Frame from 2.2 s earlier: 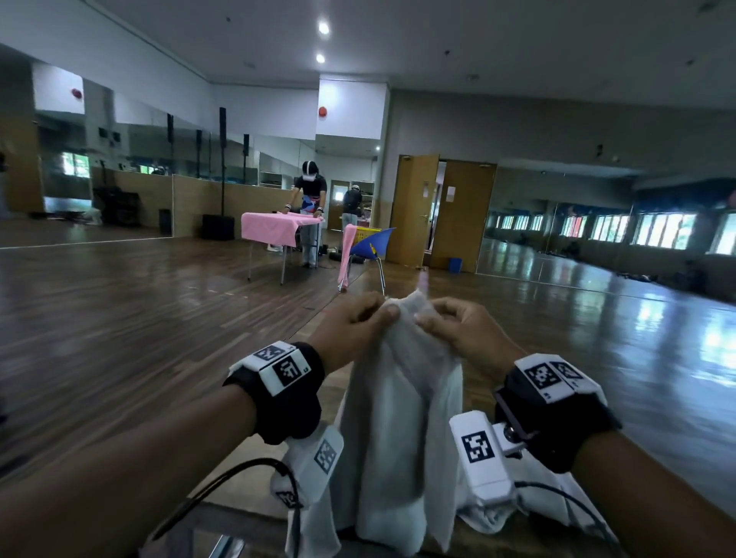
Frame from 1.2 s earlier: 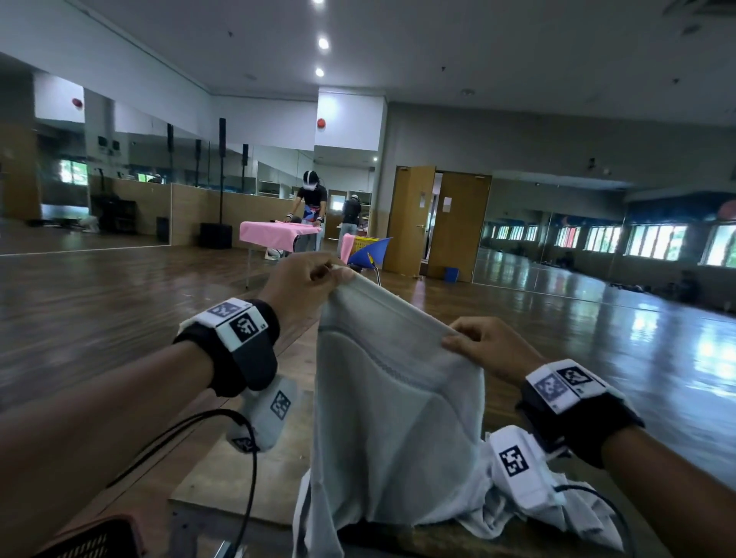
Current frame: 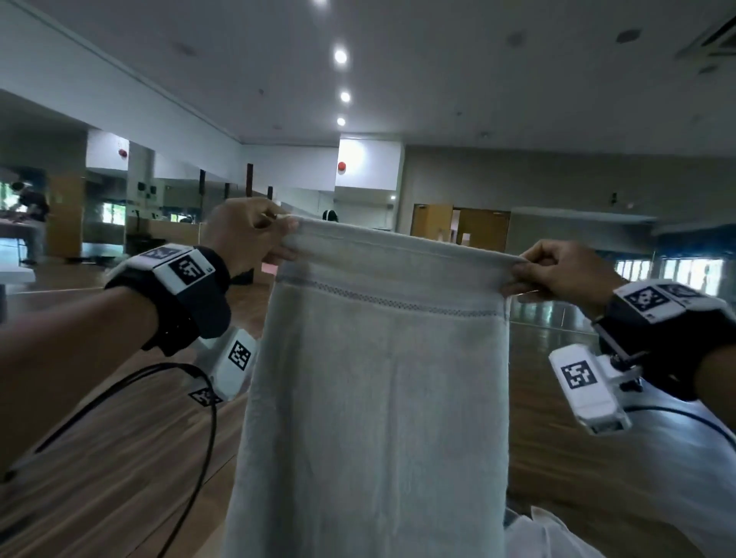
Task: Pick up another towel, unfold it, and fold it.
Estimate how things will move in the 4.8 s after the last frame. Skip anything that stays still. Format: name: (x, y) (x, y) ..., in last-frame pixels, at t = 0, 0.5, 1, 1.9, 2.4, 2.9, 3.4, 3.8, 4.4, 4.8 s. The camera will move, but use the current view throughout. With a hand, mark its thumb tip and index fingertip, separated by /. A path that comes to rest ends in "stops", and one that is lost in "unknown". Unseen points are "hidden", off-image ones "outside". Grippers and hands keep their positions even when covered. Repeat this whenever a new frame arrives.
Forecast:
white towel with checkered stripe: (379, 426) (374, 484) outside (370, 554) (368, 556) (368, 555) (367, 556) outside outside outside
left hand: (297, 219)/(294, 222) (300, 325)/(298, 325) outside (289, 544)/(291, 545) outside outside outside (276, 485)/(273, 483) (266, 431)/(272, 426) (266, 557)/(269, 554)
right hand: (512, 268)/(514, 267) (468, 347)/(469, 348) outside outside outside outside outside (505, 541)/(496, 531) (483, 473)/(479, 466) outside

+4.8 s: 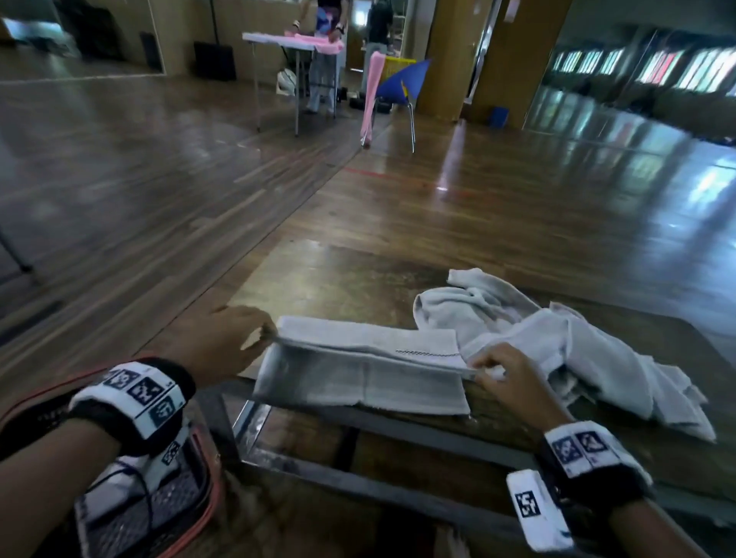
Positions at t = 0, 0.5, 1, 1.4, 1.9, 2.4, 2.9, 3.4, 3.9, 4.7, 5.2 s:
white towel with checkered stripe: (368, 362) (368, 366) (366, 364) (366, 363) (364, 364) (360, 369) (363, 393) (356, 386) (349, 368) (346, 357) (342, 340)
left hand: (268, 340)/(271, 337) (269, 382)/(274, 377) (265, 383)/(268, 379) (264, 386)/(273, 374) (249, 387)/(268, 369) (250, 371)/(261, 357) (250, 334)/(248, 328) (340, 383)/(338, 354) (310, 340)/(306, 309) (365, 420)/(363, 386) (328, 420)/(330, 393)
right hand: (475, 378)/(472, 371) (466, 416)/(458, 408) (459, 410)/(453, 404) (462, 417)/(453, 405) (448, 440)/(447, 405) (463, 417)/(461, 400) (483, 352)/(470, 344) (379, 378)/(384, 352) (381, 375)/(400, 345) (404, 382)/(426, 352) (415, 370)/(415, 359)

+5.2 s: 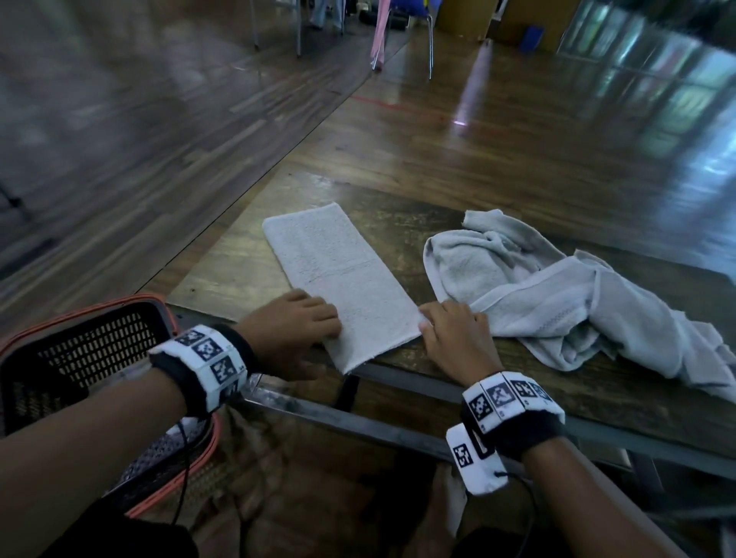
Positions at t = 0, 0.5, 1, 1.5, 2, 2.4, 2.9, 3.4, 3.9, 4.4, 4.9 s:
white towel with checkered stripe: (343, 285) (350, 293) (358, 310) (400, 352) (383, 337) (371, 335) (366, 351) (364, 346) (365, 345) (367, 343) (369, 337)
left hand: (325, 370)/(329, 342) (345, 385)/(351, 367) (368, 388)/(370, 378) (364, 342)/(359, 345) (331, 297)/(316, 308) (319, 300)/(305, 304) (319, 301)/(316, 298) (324, 291)/(324, 282) (325, 282)/(328, 287) (357, 315)/(352, 291) (340, 307)/(325, 275)
right hand: (421, 320)/(421, 308) (442, 314)/(447, 334) (448, 342)/(446, 334) (469, 317)/(463, 302) (411, 272)/(408, 271) (390, 275)/(389, 278) (403, 304)/(408, 299) (402, 298)/(404, 290) (404, 291)/(403, 293) (384, 303)/(388, 286) (387, 302)/(419, 269)

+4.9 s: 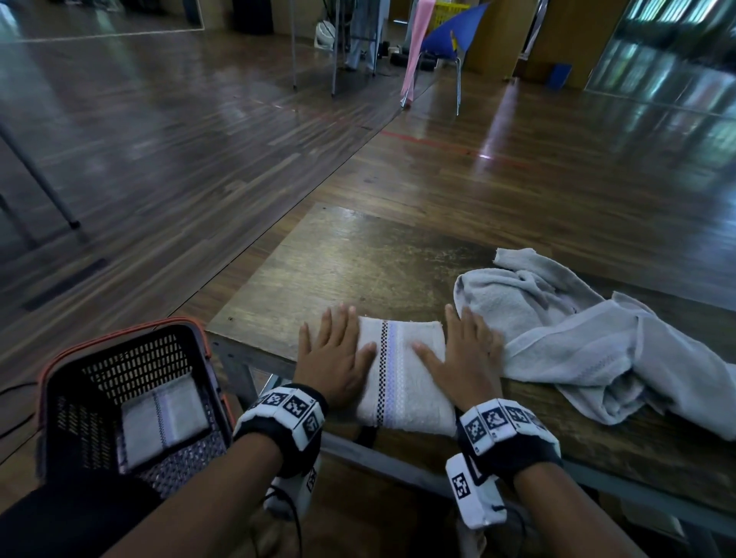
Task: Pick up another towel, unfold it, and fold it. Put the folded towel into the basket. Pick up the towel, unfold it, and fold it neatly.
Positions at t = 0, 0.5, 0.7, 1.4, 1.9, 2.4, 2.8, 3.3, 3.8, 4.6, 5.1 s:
white towel with checkered stripe: (398, 374) (394, 380) (393, 390) outside outside (41, 491) (149, 429) (163, 407) (158, 411) stops
left hand: (370, 342)/(355, 309) (357, 358)/(335, 380) (349, 366)/(335, 382) outside outside outside (110, 438)/(112, 441) (132, 418)/(129, 422) (125, 425)/(109, 417) (130, 435)/(125, 438) outside
right hand: (417, 340)/(450, 306) (424, 368)/(452, 385) (432, 376)/(437, 389) (360, 534)/(353, 526) (61, 534)/outside (105, 455)/(106, 442) (179, 402)/(188, 383) (188, 387)/(200, 373) (183, 390)/(192, 373) (165, 419)/(182, 418) (153, 311)/(184, 304)

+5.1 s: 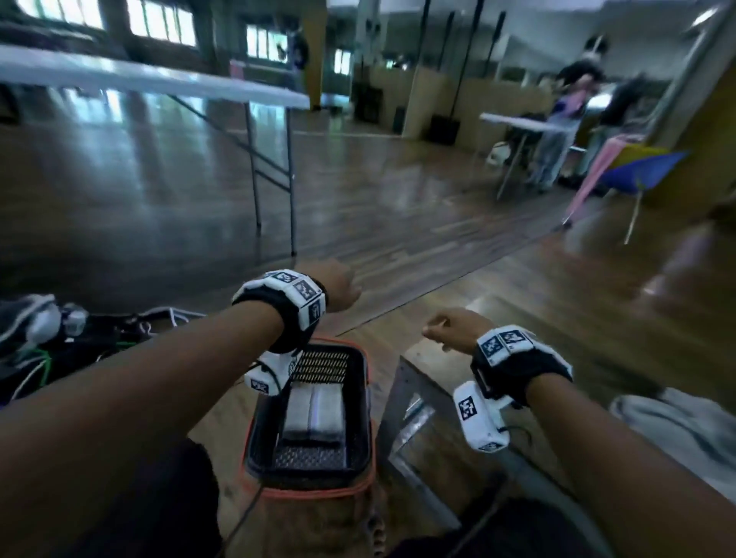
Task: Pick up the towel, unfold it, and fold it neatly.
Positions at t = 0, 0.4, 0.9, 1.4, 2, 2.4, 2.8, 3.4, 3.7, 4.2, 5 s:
white towel with checkered stripe: (696, 443) (696, 443) (696, 443) outside outside outside outside hidden outside outside (668, 476)
left hand: (360, 287)/(342, 285) (612, 317)/(566, 311) outside/(690, 451) (660, 500)/(641, 474) (685, 504)/(687, 495) outside outside outside outside outside (543, 438)/(552, 446)
right hand: (418, 330)/(426, 333) (732, 404)/outside outside (727, 515)/(706, 477) outside outside unknown

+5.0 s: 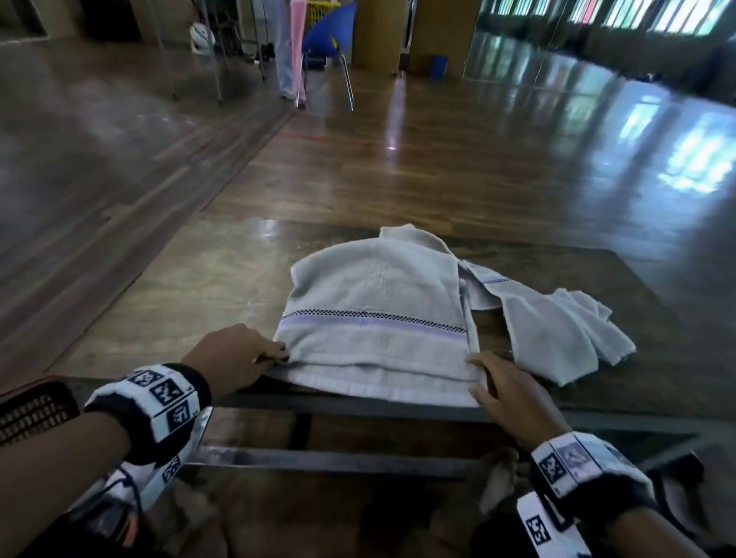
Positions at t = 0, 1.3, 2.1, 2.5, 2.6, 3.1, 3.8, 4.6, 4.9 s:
white towel with checkered stripe: (379, 320) (381, 326) (387, 309) (390, 342) (387, 321) (355, 337) (354, 389) (369, 317) (367, 321)
left hand: (278, 355)/(294, 354) (273, 366)/(283, 366) (268, 348)/(268, 334) (166, 94)/(151, 82) (133, 25)/(127, 8) (216, 239)/(201, 238) (257, 331)/(251, 327) (269, 323)/(269, 321) (261, 341)/(263, 335)
right hand: (470, 387)/(464, 371) (490, 414)/(482, 393) (537, 374)/(523, 357) (709, 159)/(693, 120) (717, 113)/(710, 70) (528, 269)/(529, 271) (472, 343)/(468, 342) (472, 345)/(467, 337) (465, 368)/(460, 364)

